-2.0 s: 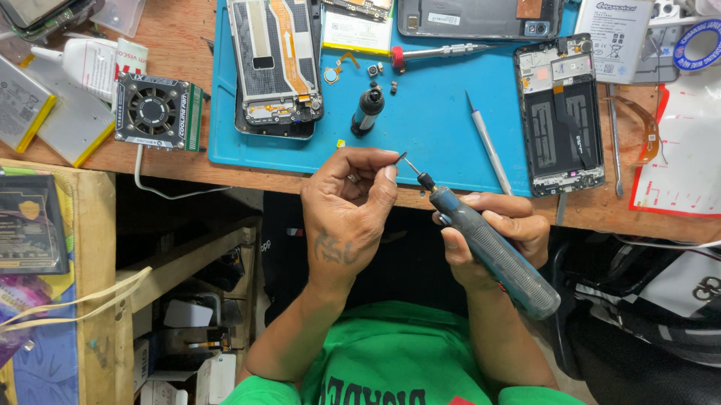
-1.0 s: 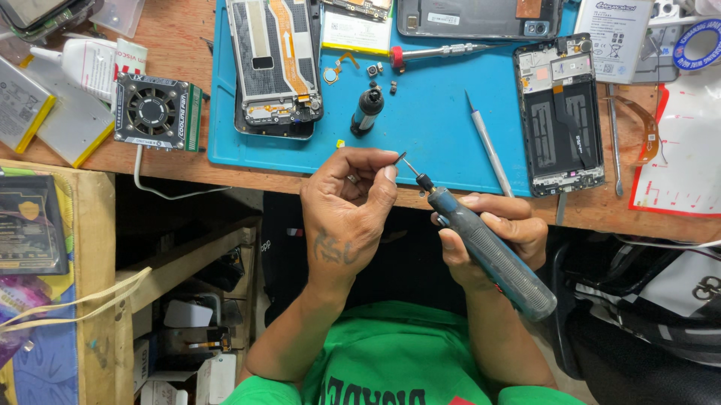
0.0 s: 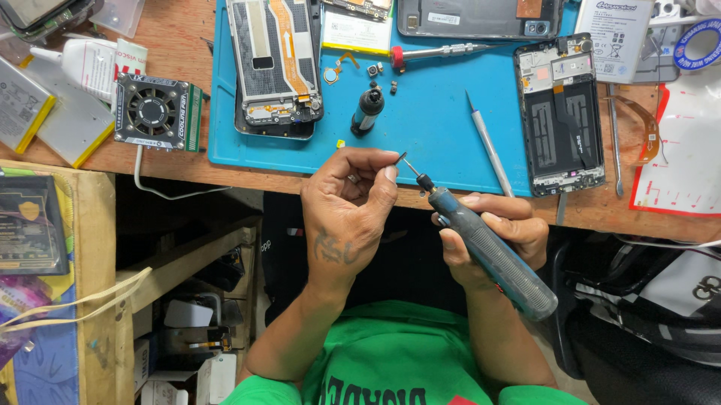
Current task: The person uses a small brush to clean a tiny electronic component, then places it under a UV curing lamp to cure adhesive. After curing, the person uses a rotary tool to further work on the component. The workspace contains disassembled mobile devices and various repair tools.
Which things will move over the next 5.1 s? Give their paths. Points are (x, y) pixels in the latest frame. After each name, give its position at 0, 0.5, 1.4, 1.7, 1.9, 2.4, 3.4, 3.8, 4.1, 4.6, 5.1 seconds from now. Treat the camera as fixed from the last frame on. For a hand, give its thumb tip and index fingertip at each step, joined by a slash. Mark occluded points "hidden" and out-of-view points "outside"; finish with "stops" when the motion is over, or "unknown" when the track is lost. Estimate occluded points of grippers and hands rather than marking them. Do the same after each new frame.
gray cordless rotary tool: (490, 249) (490, 248) (491, 248) (492, 248) (492, 249) (493, 248) (494, 249) (493, 250) (494, 249) (522, 231) (525, 213)
tiny thin electronic component: (400, 159) (400, 159) (401, 159) (401, 159) (401, 159) (402, 159) (403, 160) (403, 159) (404, 159) (404, 159) (424, 159)
left hand: (394, 167)/(394, 158) (395, 169)/(395, 157) (394, 169)/(396, 158) (395, 170)/(397, 159) (395, 170)/(396, 159) (395, 169)/(398, 158) (395, 169)/(397, 160) (395, 170)/(398, 159) (395, 170)/(398, 160) (399, 169)/(398, 157) (416, 172)/(418, 161)
right hand: (443, 239)/(491, 216) (443, 237)/(491, 217) (445, 236)/(493, 218) (445, 240)/(492, 217) (446, 240)/(493, 216) (446, 240)/(495, 217) (448, 237)/(496, 217) (447, 240)/(494, 217) (448, 239)/(495, 216) (477, 216)/(522, 198) (473, 193)/(528, 173)

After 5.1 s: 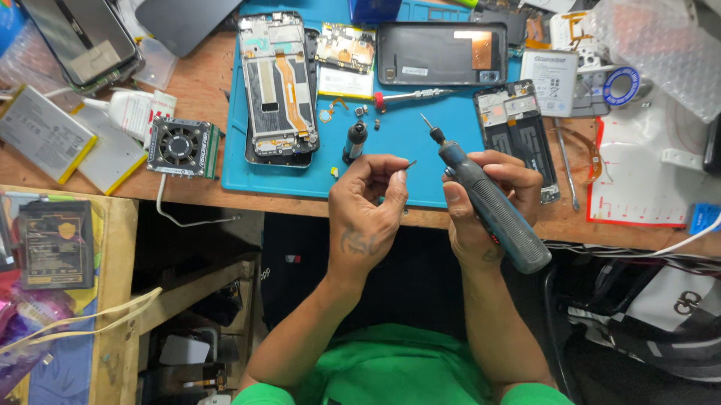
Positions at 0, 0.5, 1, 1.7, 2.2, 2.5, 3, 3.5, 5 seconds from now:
gray cordless rotary tool: (491, 202) (504, 210) (513, 197) (502, 199) (507, 201) (517, 199) (509, 202) (508, 199) (532, 208)
tiny thin electronic component: (410, 164) (423, 168) (434, 183) (445, 190) (441, 191) (448, 193) (441, 191) (436, 186) (401, 176)
left hand: (403, 174)/(406, 166) (416, 169)/(416, 169) (426, 182)/(425, 179) (437, 189)/(442, 184) (431, 188)/(435, 181) (440, 198)/(442, 188) (436, 188)/(436, 190) (424, 181)/(435, 184) (399, 174)/(399, 173)
right hand: (449, 188)/(491, 171) (460, 197)/(493, 173) (476, 198)/(510, 152) (439, 209)/(496, 160) (444, 202)/(500, 156) (450, 200)/(511, 156) (442, 195)/(500, 159) (444, 193)/(499, 156) (501, 198)/(498, 180)

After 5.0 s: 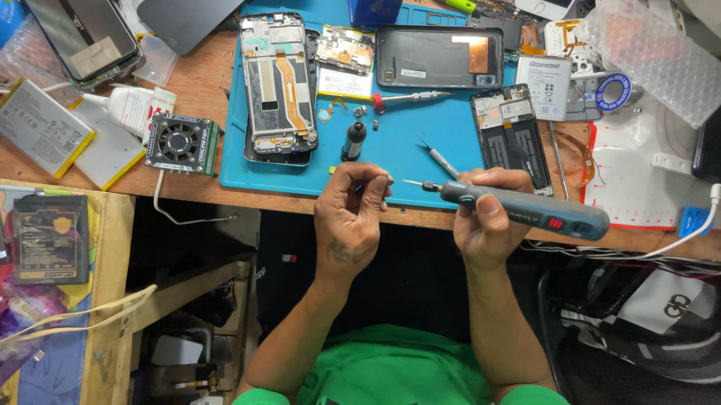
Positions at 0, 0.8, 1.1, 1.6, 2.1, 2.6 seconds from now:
gray cordless rotary tool: (516, 208) (510, 192) stops
right hand: (487, 199)/(483, 183) (472, 183)/(471, 178) stops

